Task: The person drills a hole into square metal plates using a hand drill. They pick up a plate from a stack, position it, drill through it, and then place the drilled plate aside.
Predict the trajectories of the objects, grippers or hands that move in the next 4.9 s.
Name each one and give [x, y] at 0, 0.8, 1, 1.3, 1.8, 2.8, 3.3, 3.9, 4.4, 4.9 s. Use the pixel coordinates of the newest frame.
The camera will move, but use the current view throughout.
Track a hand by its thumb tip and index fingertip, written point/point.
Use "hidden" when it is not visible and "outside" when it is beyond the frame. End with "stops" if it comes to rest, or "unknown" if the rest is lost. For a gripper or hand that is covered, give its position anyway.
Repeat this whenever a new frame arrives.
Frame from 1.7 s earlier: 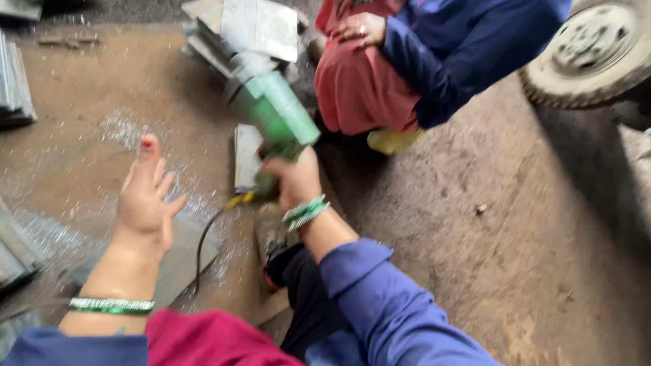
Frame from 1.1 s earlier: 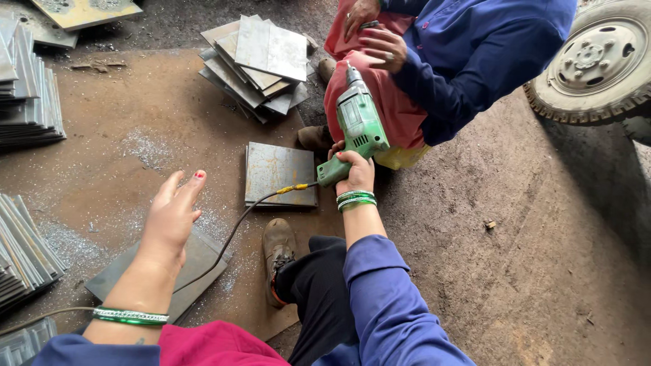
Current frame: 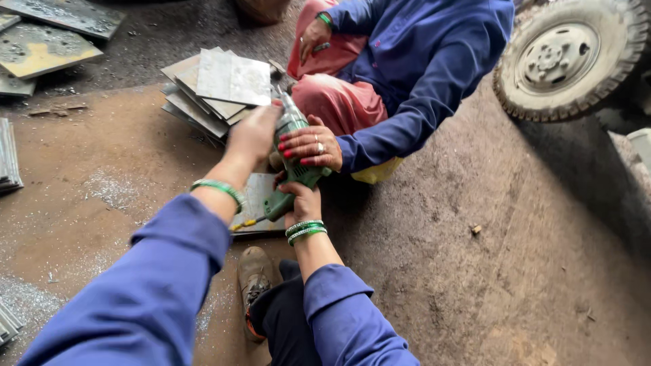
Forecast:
green electric hand drill: [298, 147] [284, 144] [289, 145] [283, 140] [277, 144] [186, 180] [137, 223] [134, 225] [128, 228] [131, 255]
left hand: [277, 110]/[280, 113] [230, 300]/[224, 279] [225, 297]/[219, 275] [224, 295]/[219, 273] [226, 278]/[216, 259] [136, 187]/[158, 192] [151, 203]/[137, 212] [148, 208]/[124, 219] [139, 210]/[115, 221] [64, 211]/[90, 220]
right hand: [284, 185]/[288, 170] [276, 180]/[277, 165] [277, 177]/[278, 163] [276, 179]/[279, 165] [269, 180]/[272, 166] [211, 220]/[205, 189] [182, 256]/[165, 213] [178, 258]/[164, 215] [173, 257]/[157, 215] [170, 276]/[147, 237]

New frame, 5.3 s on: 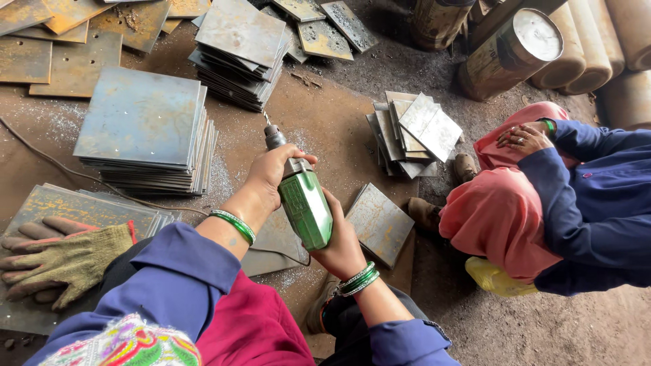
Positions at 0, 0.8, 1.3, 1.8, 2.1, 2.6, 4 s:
green electric hand drill: [303, 201] [302, 201] [290, 206] [295, 200] [302, 255] [293, 255] [252, 273]
left hand: [300, 152]/[308, 157] [276, 130]/[288, 153] [267, 151]/[273, 164] [269, 152]/[283, 168] [291, 221]/[291, 232] [296, 259]/[283, 267] [255, 201]/[248, 194]
right hand: [303, 241]/[321, 187] [301, 255]/[301, 215] [289, 259]/[282, 236] [292, 251]/[289, 230] [294, 280]/[293, 280] [290, 261]/[290, 268] [246, 301]/[269, 283]

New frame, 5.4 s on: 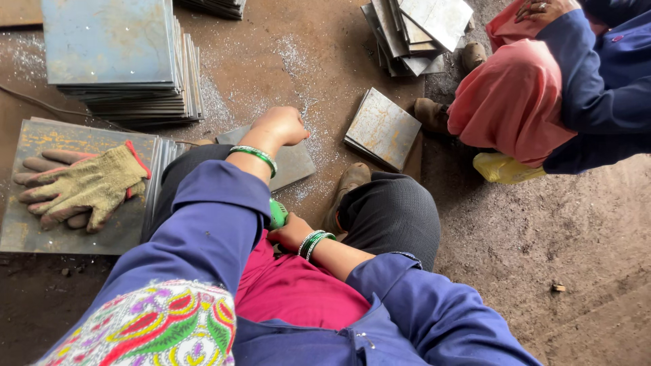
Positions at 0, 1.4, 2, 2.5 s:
green electric hand drill: [277, 215] [263, 242] [264, 244] [268, 254]
left hand: [306, 136]/[300, 131] [300, 173]/[304, 155] [298, 170]/[302, 154] [316, 191]/[312, 183]
right hand: [269, 236]/[287, 223] [263, 272]/[285, 233] [264, 273]/[287, 231] [264, 278]/[284, 235]

